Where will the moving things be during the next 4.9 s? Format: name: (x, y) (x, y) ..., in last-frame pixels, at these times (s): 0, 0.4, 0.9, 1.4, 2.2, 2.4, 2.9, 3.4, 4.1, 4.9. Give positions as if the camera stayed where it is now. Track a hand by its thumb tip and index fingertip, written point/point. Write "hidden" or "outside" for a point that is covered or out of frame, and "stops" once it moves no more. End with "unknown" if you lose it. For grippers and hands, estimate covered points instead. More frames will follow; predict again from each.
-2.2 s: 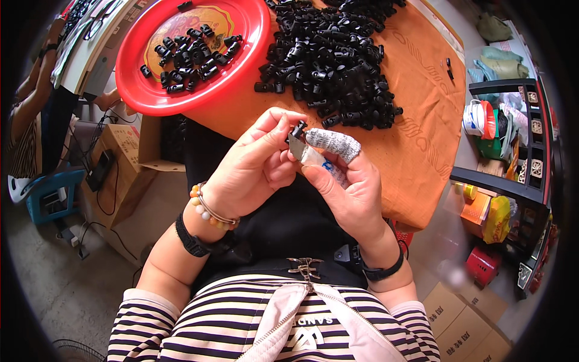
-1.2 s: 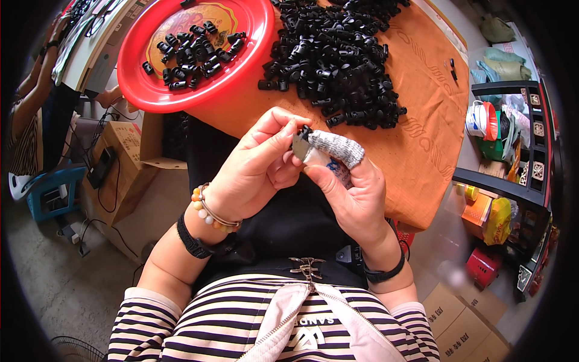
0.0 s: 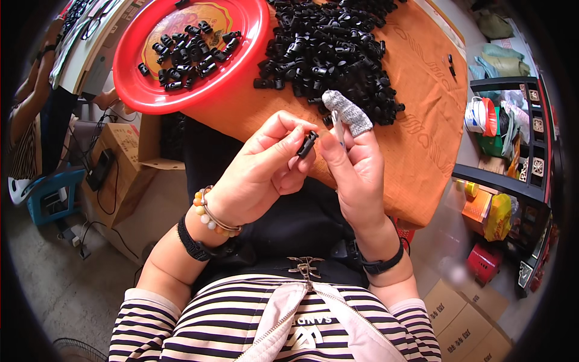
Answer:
small blade with white taped handle: (339, 129) (311, 154) (310, 153) (311, 152) (310, 158) (309, 158) (310, 159) (312, 157) (334, 128) (340, 140)
small black plastic part: (308, 144) (298, 129) (297, 129) (295, 131) (299, 132) (299, 133) (299, 135) (298, 134) (307, 150) (306, 135)
left hand: (296, 132)/(308, 133) (281, 125)/(298, 120) (281, 122)/(296, 118) (278, 125)/(295, 120) (283, 125)/(295, 120) (280, 124)/(295, 120) (283, 129)/(297, 122) (279, 128)/(296, 123) (298, 137)/(309, 133) (293, 133)/(305, 122)
right hand: (325, 140)/(330, 100) (310, 165)/(314, 131) (308, 165)/(310, 134) (311, 164)/(308, 136) (307, 172)/(312, 139) (308, 172)/(313, 139) (307, 173)/(313, 139) (310, 170)/(310, 139) (319, 142)/(324, 105) (319, 153)/(325, 119)

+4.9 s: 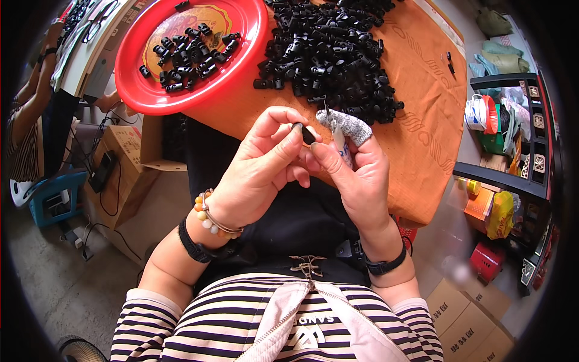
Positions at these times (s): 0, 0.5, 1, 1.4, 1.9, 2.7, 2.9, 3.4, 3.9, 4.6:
small blade with white taped handle: (338, 138) (335, 143) (324, 149) (317, 155) (317, 153) (316, 154) (317, 153) (329, 125) (324, 117) (337, 127)
small black plastic part: (305, 134) (310, 144) (302, 133) (303, 130) (303, 130) (302, 129) (301, 129) (305, 135) (305, 141) (316, 159)
left hand: (292, 132)/(304, 121) (288, 127)/(301, 129) (287, 126)/(297, 128) (285, 131)/(292, 127) (288, 132)/(292, 127) (285, 127)/(295, 122) (284, 128)/(295, 125) (293, 130)/(309, 120) (292, 133)/(311, 126) (327, 175)/(318, 148)
right hand: (318, 151)/(324, 118) (318, 153)/(320, 128) (322, 160)/(329, 118) (316, 164)/(322, 125) (317, 165)/(322, 127) (316, 164)/(320, 129) (316, 164)/(319, 129) (332, 135)/(335, 96) (313, 130)/(312, 101) (333, 130)/(328, 109)

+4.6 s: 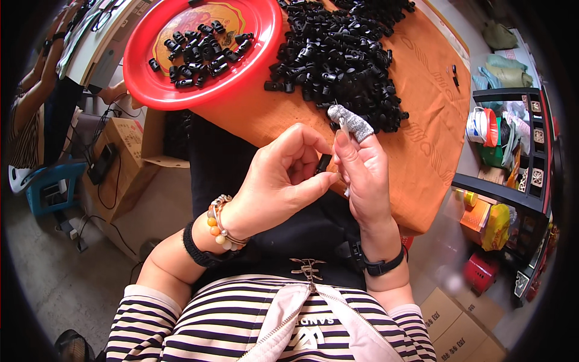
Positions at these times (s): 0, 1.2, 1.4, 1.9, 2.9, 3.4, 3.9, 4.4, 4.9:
small blade with white taped handle: (345, 134) (368, 135) (358, 134) (344, 136) (343, 161) (358, 154) (361, 148) (357, 147) (334, 146)
small black plastic part: hidden (338, 123) (338, 123) (329, 133) (323, 160) (327, 157) (326, 153) (319, 148) (311, 143)
left hand: (333, 180)/(326, 153) (287, 121)/(300, 104) (316, 146)/(325, 131) (313, 145)/(319, 136) (308, 143)/(322, 164) (310, 152)/(325, 150) (312, 149)/(321, 150) (320, 157)/(323, 154) (300, 134)/(315, 134)
right hand: (341, 136)/(336, 115) (352, 135)/(360, 110) (349, 135)/(357, 109) (331, 141)/(347, 115) (324, 164)/(345, 115) (328, 166)/(358, 109) (337, 156)/(351, 116) (333, 154)/(347, 113) (341, 157)/(340, 117)

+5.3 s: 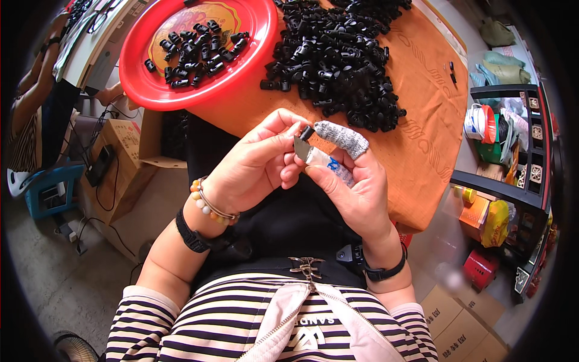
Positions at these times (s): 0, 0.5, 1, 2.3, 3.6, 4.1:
small blade with white taped handle: (318, 158) (317, 159) (316, 160) (316, 162) (333, 117) (313, 153)
left hand: (291, 127)/(304, 127) (292, 135)/(302, 128) (289, 139)/(297, 130) (292, 137)/(299, 127) (296, 135)/(302, 134) (290, 132)/(299, 125)
right hand: (315, 169)/(322, 129) (315, 167)/(322, 130) (316, 167)/(321, 135) (317, 172)/(320, 137) (329, 135)/(337, 99) (311, 163)/(317, 128)

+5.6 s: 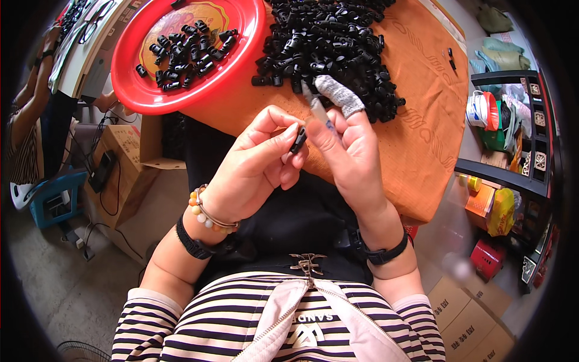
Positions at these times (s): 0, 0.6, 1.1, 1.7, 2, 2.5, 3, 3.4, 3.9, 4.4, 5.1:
small blade with white taped handle: (318, 110) (375, 118) (356, 114) (337, 142) (333, 149) (316, 151) (313, 153) (312, 154) (316, 152) (334, 124) (323, 121)
small black plastic part: hidden hidden hidden (318, 144) (309, 144) (300, 127) (302, 132) (302, 133) (302, 136) (301, 141) (299, 140)
left hand: (289, 128)/(295, 128) (162, 66)/(184, 41) (271, 113)/(286, 104) (302, 131)/(323, 155) (299, 131)/(316, 139) (288, 122)/(307, 117) (292, 127)/(301, 123) (287, 127)/(296, 125) (288, 130)/(295, 127) (293, 129)/(303, 128) (291, 130)/(300, 134)
right hand: (310, 123)/(320, 85) (357, 124)/(370, 97) (350, 121)/(367, 88) (323, 153)/(344, 99) (320, 158)/(339, 105) (316, 160)/(321, 121) (311, 160)/(317, 126) (312, 160)/(314, 127) (316, 162)/(317, 129) (329, 140)/(341, 100) (322, 136)/(326, 100)

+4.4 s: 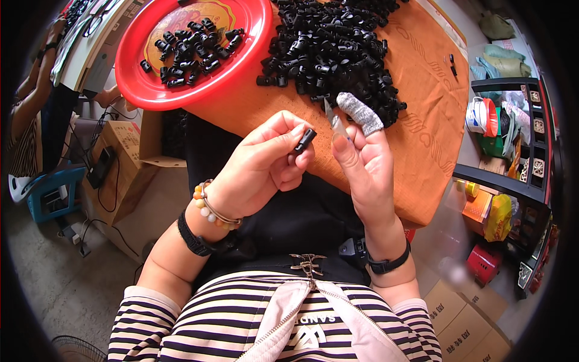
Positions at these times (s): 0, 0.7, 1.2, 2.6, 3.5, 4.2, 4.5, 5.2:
small blade with white taped handle: (337, 126) (327, 123) (351, 121) (315, 106) (330, 135) (343, 129) (340, 130) (313, 152)
small black plastic part: hidden hidden hidden hidden (306, 141) (308, 150) (304, 143) (300, 127)
left hand: (297, 129)/(307, 129) (295, 130)/(304, 135) (287, 123)/(297, 128) (283, 123)/(293, 115) (288, 125)/(306, 137) (297, 140)/(309, 136) (294, 134)/(311, 128) (288, 129)/(304, 113)
right hand: (333, 141)/(344, 102) (326, 137)/(329, 102) (333, 129)/(345, 98) (315, 112)/(332, 69) (314, 152)/(332, 103) (323, 140)/(332, 120) (322, 138)/(326, 129) (310, 159)/(313, 127)

